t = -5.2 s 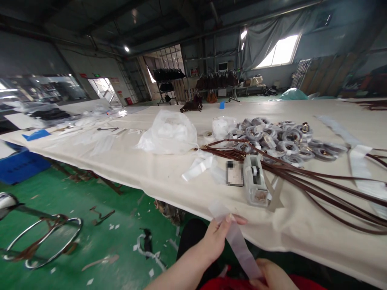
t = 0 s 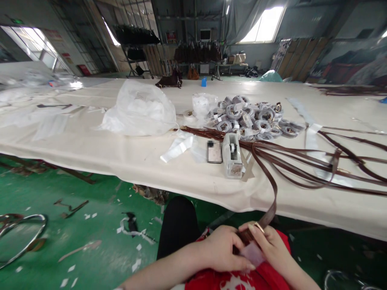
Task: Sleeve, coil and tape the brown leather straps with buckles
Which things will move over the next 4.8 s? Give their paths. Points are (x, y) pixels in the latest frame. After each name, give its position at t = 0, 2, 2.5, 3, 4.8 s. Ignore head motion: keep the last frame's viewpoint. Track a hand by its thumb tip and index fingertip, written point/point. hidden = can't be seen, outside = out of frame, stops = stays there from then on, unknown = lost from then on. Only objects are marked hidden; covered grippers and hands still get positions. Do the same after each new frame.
translucent plastic sleeve: (252, 255) (230, 233) (226, 237) (223, 242) (229, 227)
brown leather strap with buckle: (261, 226) (273, 235) (272, 223) (278, 224) (262, 220)
left hand: (256, 276)/(246, 266) (230, 246)/(225, 237) (230, 239)/(233, 242) (227, 241)/(232, 243) (232, 213)/(233, 234)

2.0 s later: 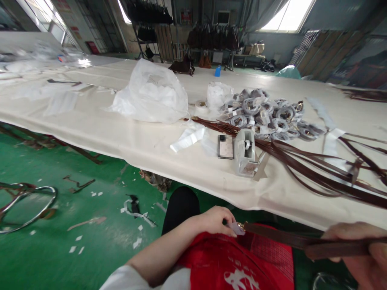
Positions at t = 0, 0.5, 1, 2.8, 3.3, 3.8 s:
translucent plastic sleeve: (237, 230) (236, 234) (233, 238) (240, 225) (243, 237) (244, 229)
brown leather strap with buckle: (284, 238) (290, 228) (296, 229) (277, 223) (277, 230) (265, 225)
left hand: (237, 242)/(231, 233) (241, 237)/(242, 239) (239, 238)/(241, 240) (246, 212)/(243, 232) (251, 222)/(250, 246) (254, 233)/(250, 242)

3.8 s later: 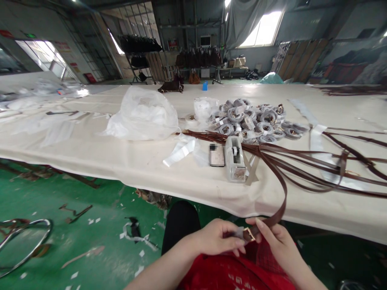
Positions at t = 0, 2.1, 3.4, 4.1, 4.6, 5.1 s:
translucent plastic sleeve: (237, 237) hidden (291, 184) (255, 224) (237, 229) (243, 235)
brown leather strap with buckle: (257, 230) (258, 200) (339, 159) (296, 179) (220, 233) (228, 237)
right hand: (256, 221)/(247, 224) (248, 214)/(236, 206) (378, 115)/(307, 121) (317, 181)/(269, 171) (241, 230)/(245, 244) (262, 235)/(241, 218)

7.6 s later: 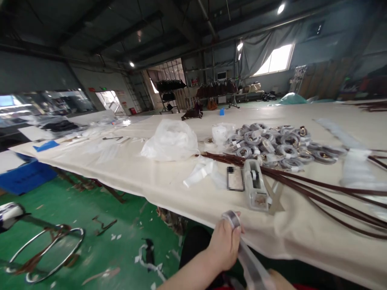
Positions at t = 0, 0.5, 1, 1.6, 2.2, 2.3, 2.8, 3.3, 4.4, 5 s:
translucent plastic sleeve: (243, 248) (259, 266) (248, 245) (251, 256) (243, 228) (247, 233) (257, 261) (252, 268) (251, 241) outside
brown leather strap with buckle: (243, 248) (259, 266) (248, 245) (251, 256) (243, 228) (247, 233) (260, 265) (252, 268) (251, 242) outside
left hand: (239, 231)/(245, 227) (248, 233)/(265, 289) (248, 241)/(248, 224) (236, 222)/(255, 282) (237, 223)/(244, 207) (252, 244)/(250, 215) (270, 280)/(253, 278) (240, 231)/(262, 276) (234, 215)/(239, 221) (274, 288)/(282, 279)

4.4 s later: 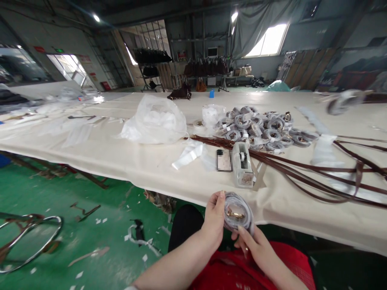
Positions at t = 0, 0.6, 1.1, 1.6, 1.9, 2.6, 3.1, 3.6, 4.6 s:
translucent plastic sleeve: (238, 213) (250, 267) (243, 264) (240, 262) (238, 250) (241, 243) (243, 262) stops
brown leather strap with buckle: (238, 214) (249, 265) (243, 264) (240, 264) (239, 255) (241, 245) (243, 262) stops
white strip with tape end: hidden hidden hidden hidden hidden hidden (263, 246) (259, 253) (267, 261)
left hand: (224, 193)/(227, 198) (254, 248)/(261, 240) (241, 240)/(245, 244) (238, 239)/(240, 247) (241, 244)/(241, 247) (240, 237)/(239, 249) (241, 236)/(244, 251) (241, 235)/(244, 247) (240, 233)/(241, 250)
right hand: (239, 224)/(237, 234) (252, 261)/(249, 259) (245, 258)/(244, 255) (246, 260)/(240, 253) (244, 262)/(238, 253) (283, 194)/(280, 188) (289, 234)/(292, 238) (284, 255)/(284, 256) (288, 270)/(289, 268)

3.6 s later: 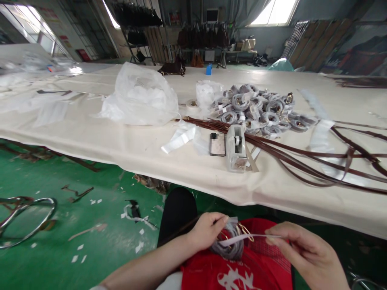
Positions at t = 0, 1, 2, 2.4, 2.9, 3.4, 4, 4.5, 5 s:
translucent plastic sleeve: (230, 242) (229, 239) (238, 249) (235, 248) (239, 249) (240, 251) (238, 251) (227, 245) (227, 246)
brown leather strap with buckle: (230, 242) (229, 239) (238, 249) (235, 248) (239, 249) (240, 251) (238, 251) (227, 245) (227, 246)
white strip with tape end: (245, 237) (252, 243) (238, 218) (239, 217) (243, 219) (243, 221) (237, 230) (235, 237) (232, 238)
left hand: (229, 218)/(231, 227) (228, 216)/(228, 230) (240, 231)/(234, 243) (238, 224)/(233, 239) (242, 233)/(233, 222) (246, 243)/(237, 223) (241, 241)/(238, 243) (234, 224)/(238, 230) (233, 222)/(235, 232)
right hand: (270, 239)/(270, 239) (272, 252)/(272, 250) (240, 210)/(241, 226) (232, 222)/(236, 233) (240, 227)/(247, 240) (237, 231)/(240, 237) (239, 227)/(244, 236) (243, 239)/(227, 227) (238, 234)/(230, 226)

